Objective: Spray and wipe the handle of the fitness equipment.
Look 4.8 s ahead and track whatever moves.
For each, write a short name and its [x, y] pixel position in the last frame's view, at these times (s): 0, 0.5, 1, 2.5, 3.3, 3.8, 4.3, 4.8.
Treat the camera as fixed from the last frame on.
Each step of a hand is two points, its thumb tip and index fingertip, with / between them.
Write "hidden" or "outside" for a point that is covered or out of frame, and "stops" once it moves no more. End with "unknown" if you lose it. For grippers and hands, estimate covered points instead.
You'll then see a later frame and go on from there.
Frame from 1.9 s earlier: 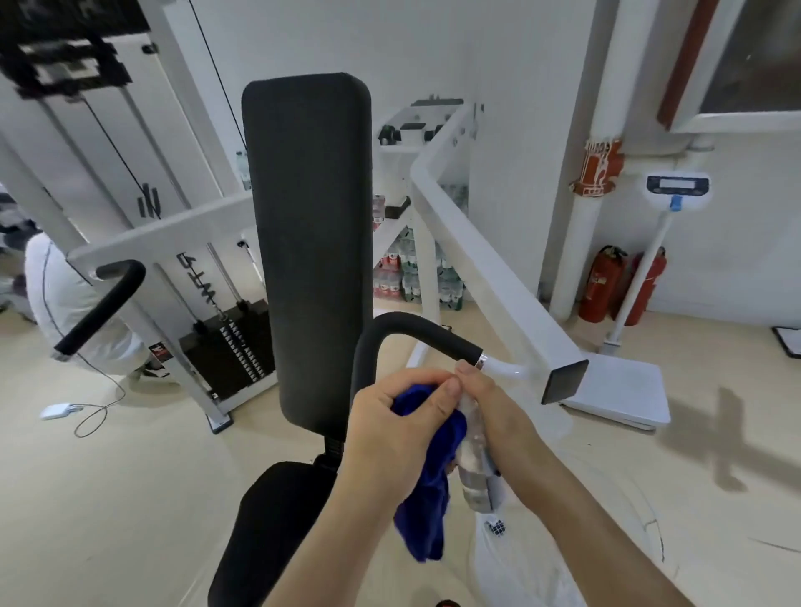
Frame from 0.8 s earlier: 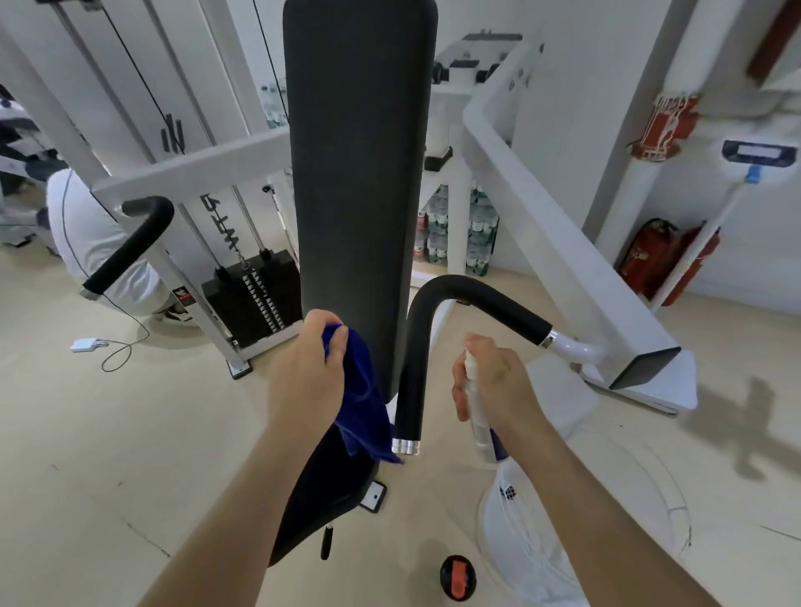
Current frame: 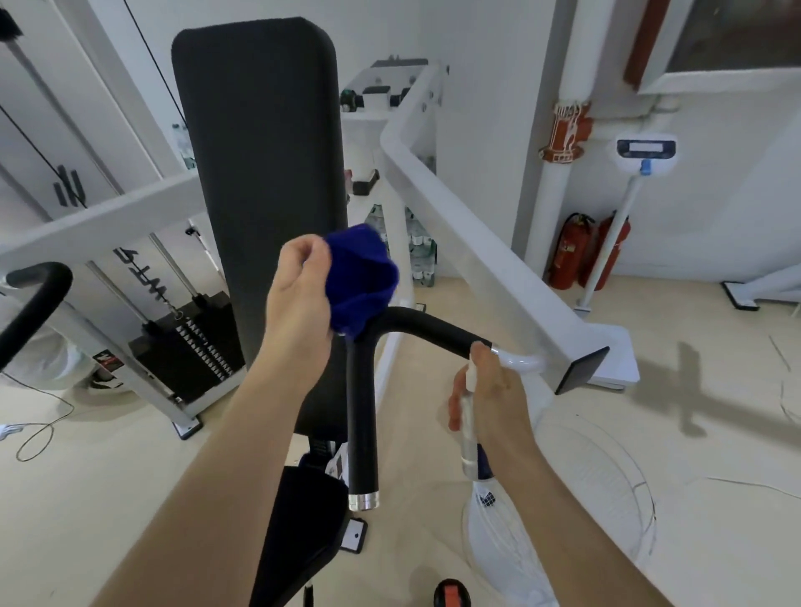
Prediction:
blue towel: [359, 278] [443, 348] [427, 362] [366, 417] [455, 353] [377, 443] [369, 523] [363, 423]
clear spray bottle with blue label: [472, 428] [489, 433] [491, 426] [435, 502] [476, 450] [438, 469] [383, 541] [355, 488]
left hand: [321, 241]/[336, 239] [458, 382]/[441, 315] [446, 344]/[440, 325] [381, 357]/[368, 343] [459, 348]/[470, 313] [394, 453]/[359, 403] [374, 472]/[375, 456] [354, 374]/[369, 374]
right hand: [470, 344]/[461, 395] [485, 350]/[472, 400] [480, 343]/[472, 391] [432, 407]/[412, 467] [473, 368]/[460, 425] [435, 378]/[420, 437] [383, 430]/[357, 504] [374, 387]/[338, 451]

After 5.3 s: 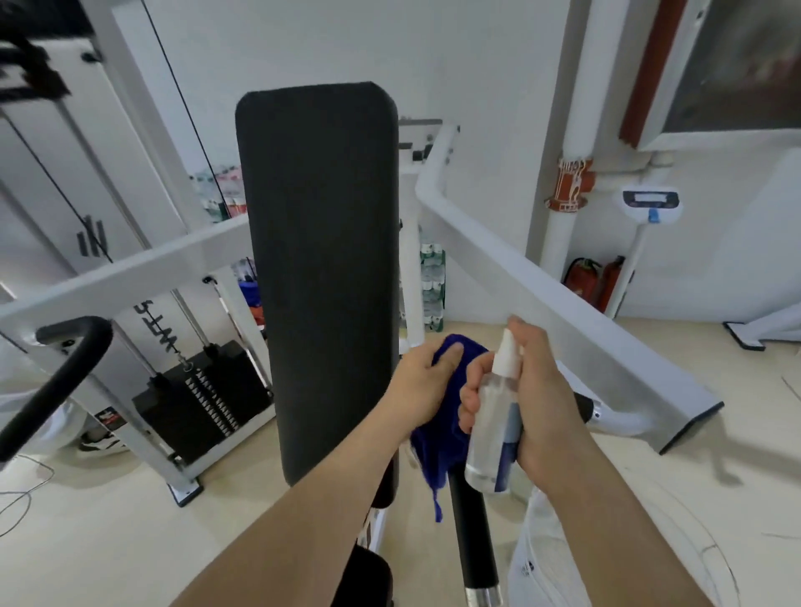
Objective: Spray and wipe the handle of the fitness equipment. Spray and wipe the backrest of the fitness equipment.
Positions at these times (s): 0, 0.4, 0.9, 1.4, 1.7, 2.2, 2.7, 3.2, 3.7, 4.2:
blue towel: [444, 419] [357, 320] [307, 191] [353, 98] [356, 142] [290, 152] [272, 234] [274, 160] [357, 92] [274, 163]
clear spray bottle with blue label: [494, 422] [417, 290] [383, 187] [392, 171] [404, 181] [341, 171] [279, 170] [292, 176] [346, 155] [342, 181]
left hand: [459, 348]/[465, 370] [336, 274]/[338, 272] [279, 147]/[289, 145] [364, 98]/[371, 63] [348, 103]/[340, 74] [283, 129]/[274, 93] [239, 199]/[251, 198] [271, 104]/[273, 77] [364, 118]/[383, 94] [257, 131]/[247, 96]
right hand: [497, 322]/[473, 387] [406, 208]/[392, 261] [388, 111]/[368, 156] [397, 101]/[379, 141] [408, 117]/[390, 154] [338, 103]/[324, 149] [267, 106]/[259, 153] [280, 110]/[270, 154] [357, 89]/[331, 126] [343, 123]/[325, 160]

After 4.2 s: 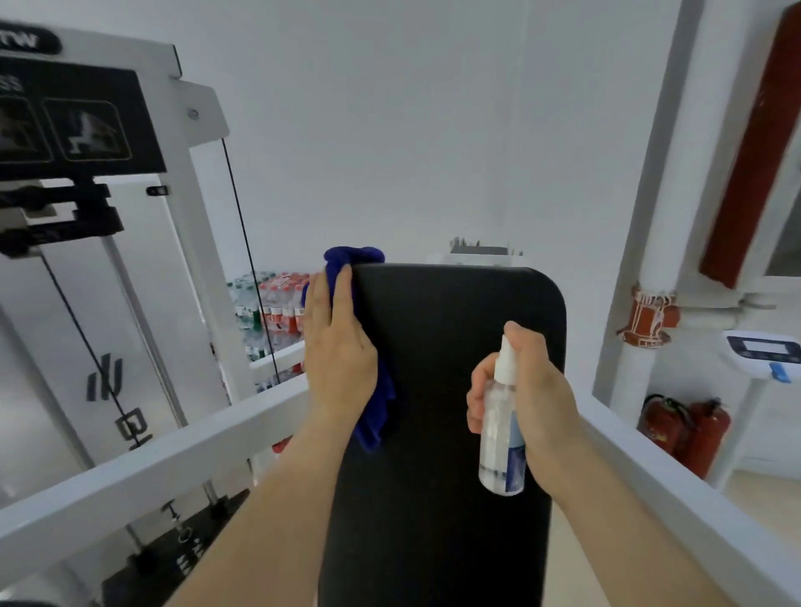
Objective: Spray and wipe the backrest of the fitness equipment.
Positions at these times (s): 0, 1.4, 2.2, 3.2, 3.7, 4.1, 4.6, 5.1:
blue towel: [367, 357] [338, 442] outside [501, 403] [461, 525] [311, 490] [441, 387] [464, 562]
clear spray bottle with blue label: [502, 429] [434, 583] [515, 600] [561, 579] outside outside outside outside
left hand: [349, 314]/[341, 269] [341, 428]/[340, 393] [444, 506]/[452, 475] [460, 425]/[479, 376] [436, 522]/[450, 477] [311, 490]/[300, 459] [430, 403]/[429, 349] [437, 575]/[482, 537]
right hand: [495, 329]/[476, 395] [433, 476]/[410, 546] [523, 485]/[489, 534] [565, 465]/[544, 531] [542, 499]/[530, 568] [516, 513]/[508, 600] [513, 491]/[502, 577] [546, 503]/[528, 589]

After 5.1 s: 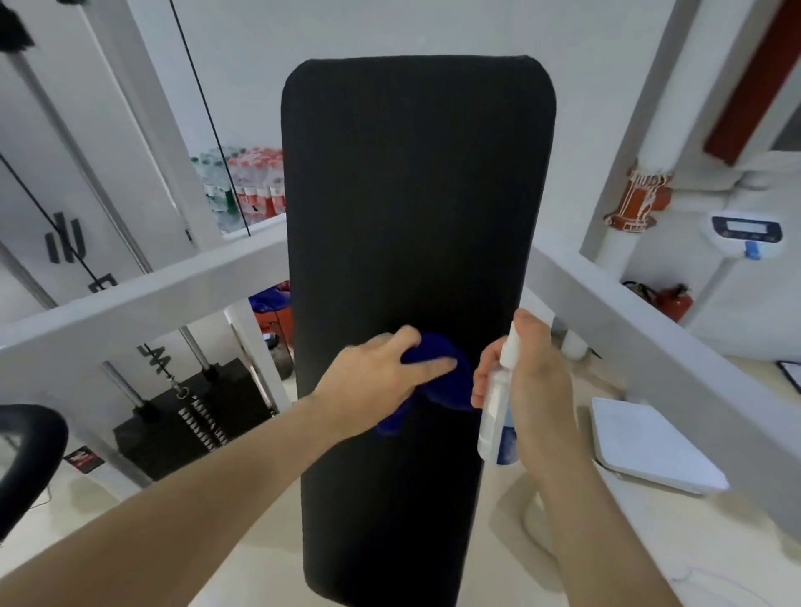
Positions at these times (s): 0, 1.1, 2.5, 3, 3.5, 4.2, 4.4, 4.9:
blue towel: [432, 372] [313, 387] [396, 422] [419, 468] [374, 439] [452, 537] [437, 576] [422, 596]
clear spray bottle with blue label: [498, 407] [402, 418] [464, 473] [482, 541] [471, 553] [476, 597] outside outside
left hand: [408, 384]/[450, 349] [301, 394]/[301, 356] [393, 451]/[423, 423] [438, 509]/[458, 480] [374, 454]/[371, 427] [446, 557]/[459, 525] [417, 581]/[443, 579] [412, 606]/[431, 590]
right hand: [513, 311]/[486, 370] [399, 337]/[383, 392] [476, 386]/[450, 440] [483, 459]/[461, 512] [483, 494]/[458, 528] [493, 544]/[467, 582] [485, 557]/[465, 588] [492, 597]/outside

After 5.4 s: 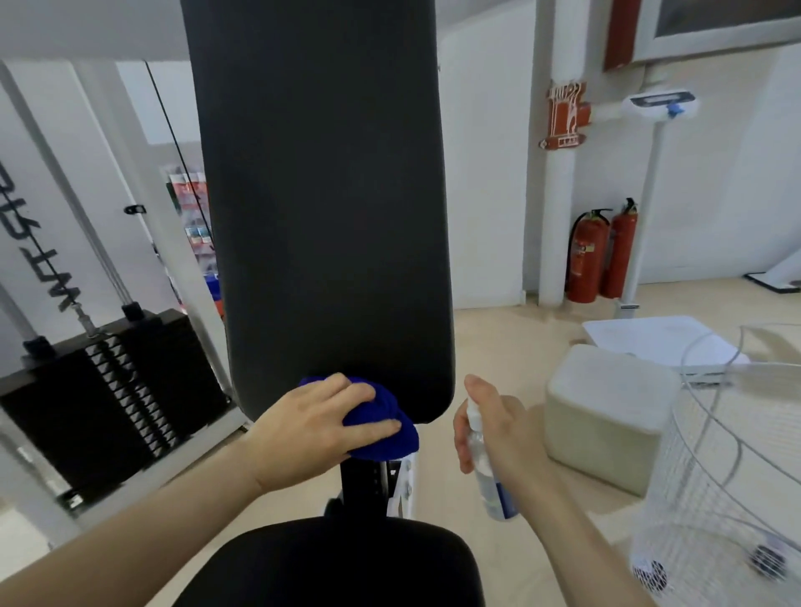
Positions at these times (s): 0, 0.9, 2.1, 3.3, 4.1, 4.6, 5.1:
blue towel: [376, 419] [382, 385] [285, 309] [265, 350] [257, 403] [265, 432] [266, 350]
clear spray bottle with blue label: [491, 467] [441, 430] [330, 456] [328, 383] [331, 436] [368, 365] [383, 317]
left hand: [353, 451]/[396, 422] [367, 407]/[403, 381] [284, 347]/[287, 293] [293, 391]/[294, 344] [224, 340]/[261, 367] [193, 385]/[203, 387] [256, 325]/[231, 292]
right hand: [465, 378]/[461, 442] [435, 340]/[413, 406] [317, 369]/[309, 438] [274, 342]/[282, 329] [264, 402]/[271, 399] [292, 342]/[311, 354] [321, 283]/[339, 290]

